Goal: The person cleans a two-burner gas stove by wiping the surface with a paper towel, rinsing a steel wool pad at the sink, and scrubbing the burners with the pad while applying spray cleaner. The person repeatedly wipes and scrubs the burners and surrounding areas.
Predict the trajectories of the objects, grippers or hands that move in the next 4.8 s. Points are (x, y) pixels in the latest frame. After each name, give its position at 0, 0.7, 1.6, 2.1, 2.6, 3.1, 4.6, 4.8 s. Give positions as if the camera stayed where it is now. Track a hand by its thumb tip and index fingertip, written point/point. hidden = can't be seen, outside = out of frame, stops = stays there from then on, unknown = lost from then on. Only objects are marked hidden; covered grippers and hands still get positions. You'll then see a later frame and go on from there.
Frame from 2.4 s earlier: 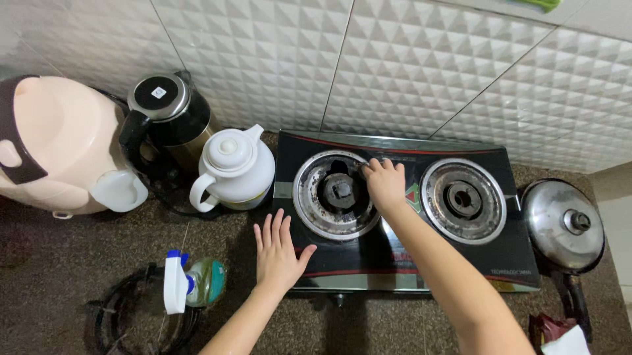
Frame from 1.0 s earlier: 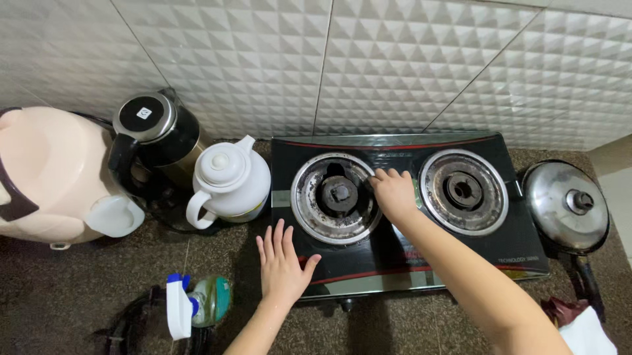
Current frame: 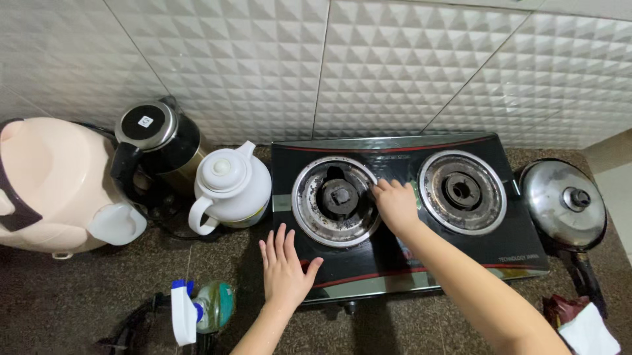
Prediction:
green spray cleaner bottle with white trigger: (204, 309) (204, 309) (204, 309) (204, 309) (204, 309) (204, 309) (318, 245) (317, 246)
steel wool pad: hidden hidden hidden hidden (374, 219) (408, 229) (473, 289) (474, 288)
left hand: (321, 259)/(288, 231) (319, 261)/(288, 232) (319, 261)/(287, 232) (319, 261)/(288, 233) (314, 257)/(286, 232) outside (380, 219)/(372, 223) (380, 218)/(371, 222)
right hand: (380, 197)/(377, 194) (370, 178)/(365, 174) (368, 176)/(363, 172) (366, 176)/(363, 173) (374, 225)/(377, 213) (403, 231)/(410, 221) (479, 289)/(473, 280) (475, 289)/(471, 279)

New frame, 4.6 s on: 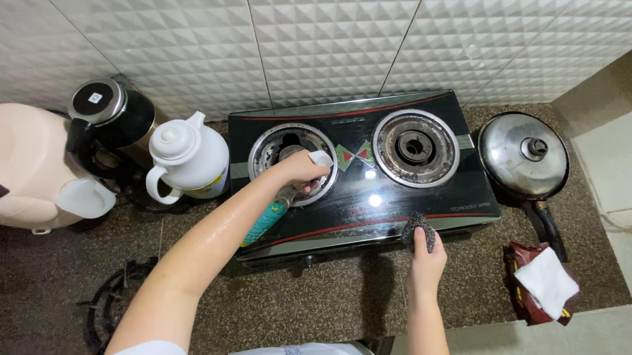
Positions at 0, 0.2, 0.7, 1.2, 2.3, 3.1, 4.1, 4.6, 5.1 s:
green spray cleaner bottle with white trigger: (276, 205) (275, 205) (230, 224) (204, 248) (200, 246) (201, 247) (204, 251) stops
steel wool pad: (417, 231) (417, 230) (328, 163) hidden hidden (314, 192) (286, 194) (284, 192) (280, 190)
left hand: (327, 173)/(322, 178) (326, 171)/(320, 176) (250, 216)/(242, 205) (241, 225)/(234, 205) stops
right hand: (421, 230)/(418, 224) (416, 229)/(415, 223) (332, 164)/(329, 155) (331, 174)/(332, 170) (330, 161)/(331, 161) (311, 200)/(317, 192) (291, 196)/(281, 192) (289, 194)/(281, 191) (283, 197)/(277, 190)

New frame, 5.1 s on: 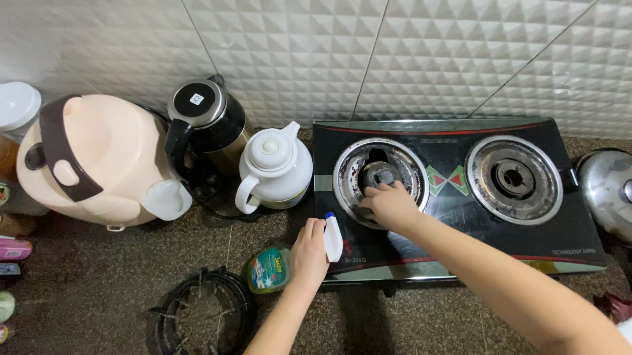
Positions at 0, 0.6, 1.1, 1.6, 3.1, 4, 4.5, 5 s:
green spray cleaner bottle with white trigger: (280, 264) (281, 263) (277, 263) (279, 261) (282, 271) (338, 291) (476, 270) (474, 259)
steel wool pad: (366, 209) (344, 181) (361, 197) (378, 215) (415, 199) (482, 282) (602, 272) (616, 265)
left hand: (325, 245)/(324, 223) (325, 249)/(324, 223) (322, 245)/(320, 223) (325, 243)/(320, 220) (333, 241)/(323, 221) (387, 251)/(379, 236) (519, 209)/(508, 211) (506, 193)/(496, 201)
right hand: (369, 216)/(363, 208) (352, 185)/(348, 180) (412, 211)/(408, 207) (377, 222)/(387, 216) (412, 203)/(419, 197) (505, 271)/(484, 266) (625, 261)/(601, 260) outside/(612, 252)

